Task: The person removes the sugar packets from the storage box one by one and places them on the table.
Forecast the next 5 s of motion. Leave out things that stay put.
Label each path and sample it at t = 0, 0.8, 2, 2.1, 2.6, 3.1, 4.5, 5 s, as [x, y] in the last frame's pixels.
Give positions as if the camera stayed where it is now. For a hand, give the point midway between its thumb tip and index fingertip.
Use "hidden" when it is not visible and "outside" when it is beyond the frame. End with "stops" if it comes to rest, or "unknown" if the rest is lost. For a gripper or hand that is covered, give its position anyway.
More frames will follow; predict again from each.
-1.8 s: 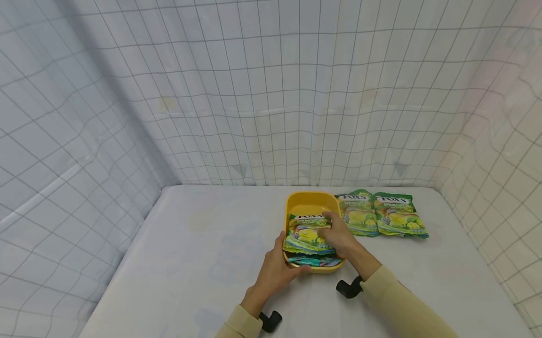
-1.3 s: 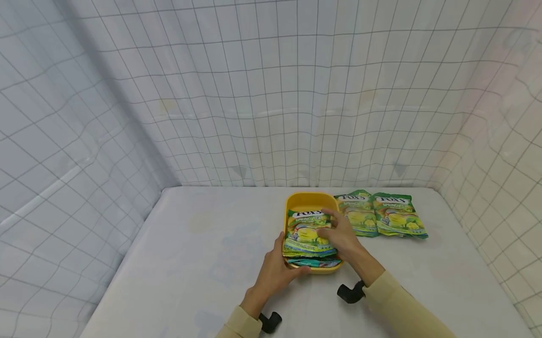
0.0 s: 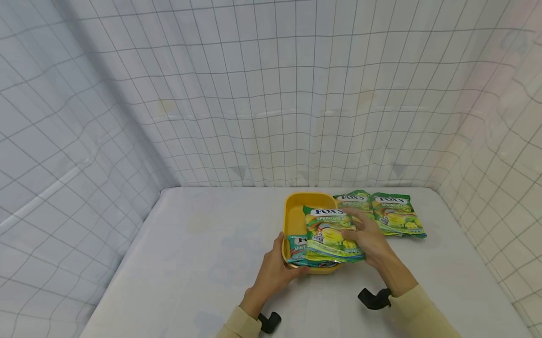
green and yellow Fox's candy packet: [333, 234] [360, 234] [373, 249] [372, 249] [367, 255] stops
right hand: [334, 219] [361, 218] [374, 234] [372, 235] [367, 240] [365, 243] [368, 229] [360, 224]

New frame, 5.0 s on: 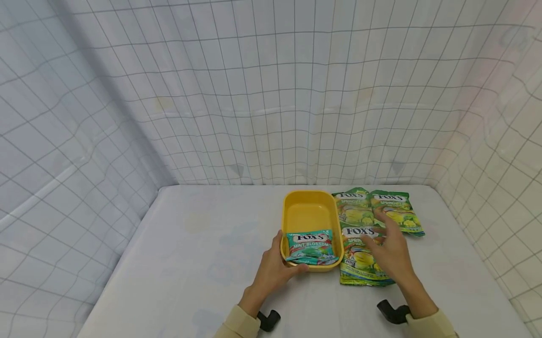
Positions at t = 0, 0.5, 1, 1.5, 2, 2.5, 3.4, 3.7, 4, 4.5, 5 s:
teal Fox's mint candy packet: [311, 248] [311, 248] [311, 248] [311, 248] [311, 248] [311, 248] [308, 246] [309, 245] [309, 245] [309, 239] [308, 234]
right hand: [359, 222] [345, 217] [324, 217] [315, 219] [308, 222] [304, 226] [305, 231] [303, 232] [302, 232] [307, 227] [308, 225]

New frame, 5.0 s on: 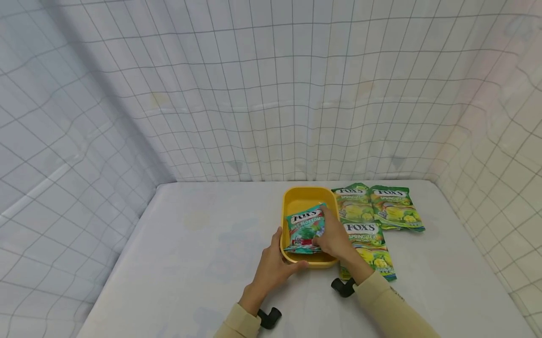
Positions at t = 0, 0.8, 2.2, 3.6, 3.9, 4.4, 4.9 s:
teal Fox's mint candy packet: [308, 231] [308, 230] [312, 229] [345, 225] [351, 227] [355, 231] [363, 237]
right hand: [307, 222] [301, 216] [308, 215] [344, 211] [347, 214] [353, 217] [362, 220]

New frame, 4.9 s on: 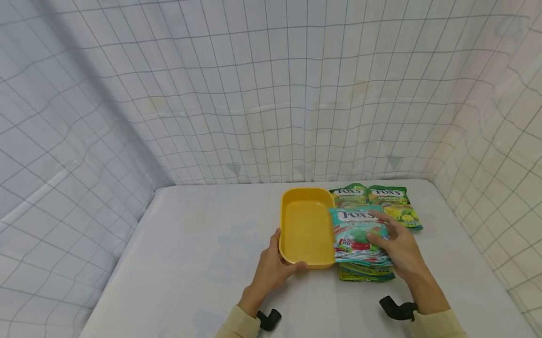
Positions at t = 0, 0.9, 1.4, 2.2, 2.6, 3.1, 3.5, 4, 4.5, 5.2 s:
teal Fox's mint candy packet: [361, 237] [390, 238] [402, 242] [409, 250] stops
right hand: [360, 220] [390, 224] [401, 228] [407, 236] [403, 237] [403, 241] [410, 240] [410, 242] [414, 235] [406, 229]

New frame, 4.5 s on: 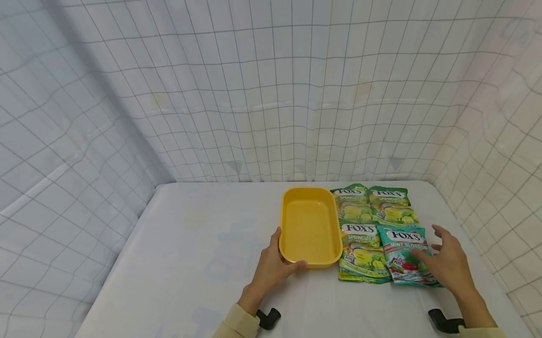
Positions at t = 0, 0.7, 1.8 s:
right hand: [414, 236] [406, 230] [383, 226]

